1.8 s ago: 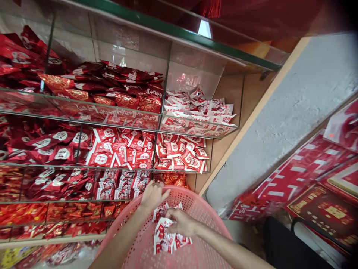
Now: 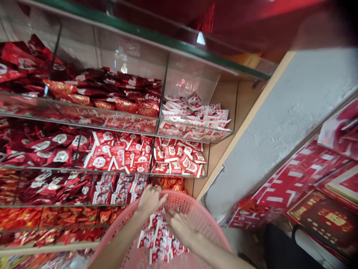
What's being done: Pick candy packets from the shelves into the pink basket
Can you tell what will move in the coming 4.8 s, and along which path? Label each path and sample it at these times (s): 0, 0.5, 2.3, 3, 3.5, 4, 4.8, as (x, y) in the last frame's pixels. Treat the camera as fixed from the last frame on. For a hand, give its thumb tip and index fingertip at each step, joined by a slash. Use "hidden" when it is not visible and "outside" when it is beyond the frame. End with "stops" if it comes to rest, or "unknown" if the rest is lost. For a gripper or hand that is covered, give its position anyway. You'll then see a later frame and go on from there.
pink plastic basket: (162, 243) (167, 206) (176, 199) (175, 200) (175, 199) (175, 199) (173, 202)
small bunch of red and white candy packets: hidden hidden (190, 100) (188, 94) (188, 86) (179, 93) (180, 95)
right hand: (171, 225)/(166, 223) (192, 113)/(186, 117) (184, 102)/(192, 106) (183, 103)/(191, 103) (182, 89)/(184, 90) (174, 96)/(178, 97) (177, 101)/(183, 102)

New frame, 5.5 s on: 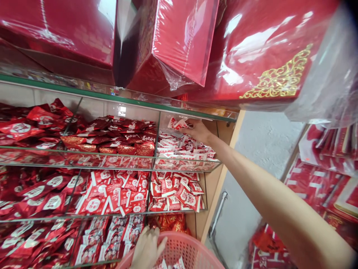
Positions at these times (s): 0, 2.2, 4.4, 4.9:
pink plastic basket: (172, 254) outside outside outside
small bunch of red and white candy packets: (179, 124) hidden (181, 264) (183, 266)
left hand: (164, 236)/(160, 231) (168, 237)/(161, 236) outside outside

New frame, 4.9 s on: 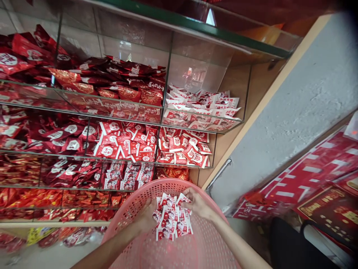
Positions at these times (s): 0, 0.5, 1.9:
right hand: (181, 205)/(184, 197) (181, 204)/(182, 198) (189, 216)/(184, 205)

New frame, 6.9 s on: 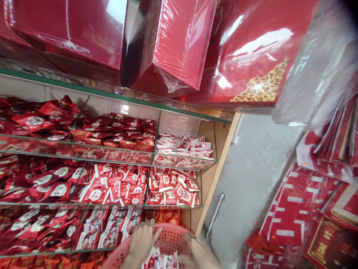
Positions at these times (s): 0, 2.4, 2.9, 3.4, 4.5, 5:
pink plastic basket: (162, 250) hidden (172, 235) (169, 239) outside outside
red and white candy packet: hidden (184, 139) (183, 139) (185, 133) outside outside
right hand: (183, 258)/(180, 244) (186, 145)/(185, 143) (185, 138)/(185, 137) (187, 134)/(187, 133) outside (190, 268)/(184, 268)

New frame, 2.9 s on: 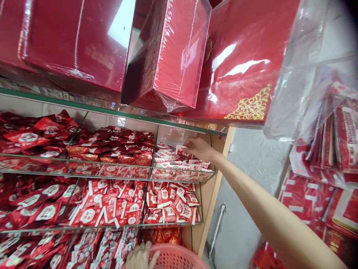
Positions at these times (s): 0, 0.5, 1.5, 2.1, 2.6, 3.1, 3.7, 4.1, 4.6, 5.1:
pink plastic basket: (172, 259) (170, 264) outside outside outside outside outside stops
red and white candy packet: (182, 150) (183, 145) outside outside hidden hidden hidden hidden hidden hidden
right hand: (183, 150)/(184, 149) (185, 146)/(185, 145) outside outside outside outside (209, 160)/(203, 161) (206, 162)/(203, 163) stops

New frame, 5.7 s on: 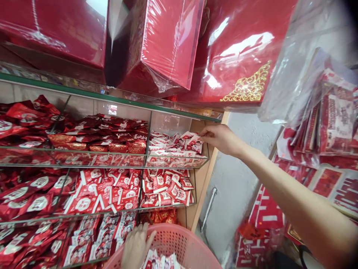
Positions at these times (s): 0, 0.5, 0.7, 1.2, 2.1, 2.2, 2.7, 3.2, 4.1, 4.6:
pink plastic basket: (165, 252) outside outside outside outside (159, 267) (165, 249) (167, 242) (165, 246) outside
pair of red and white candy packets: (192, 139) (169, 233) (169, 256) (167, 256) (164, 256) (164, 256) hidden hidden hidden hidden
red and white candy packets: hidden hidden hidden hidden hidden hidden hidden hidden (181, 139) (192, 173)
right hand: (200, 137)/(200, 139) (180, 230)/(178, 231) (180, 253)/(177, 254) unknown

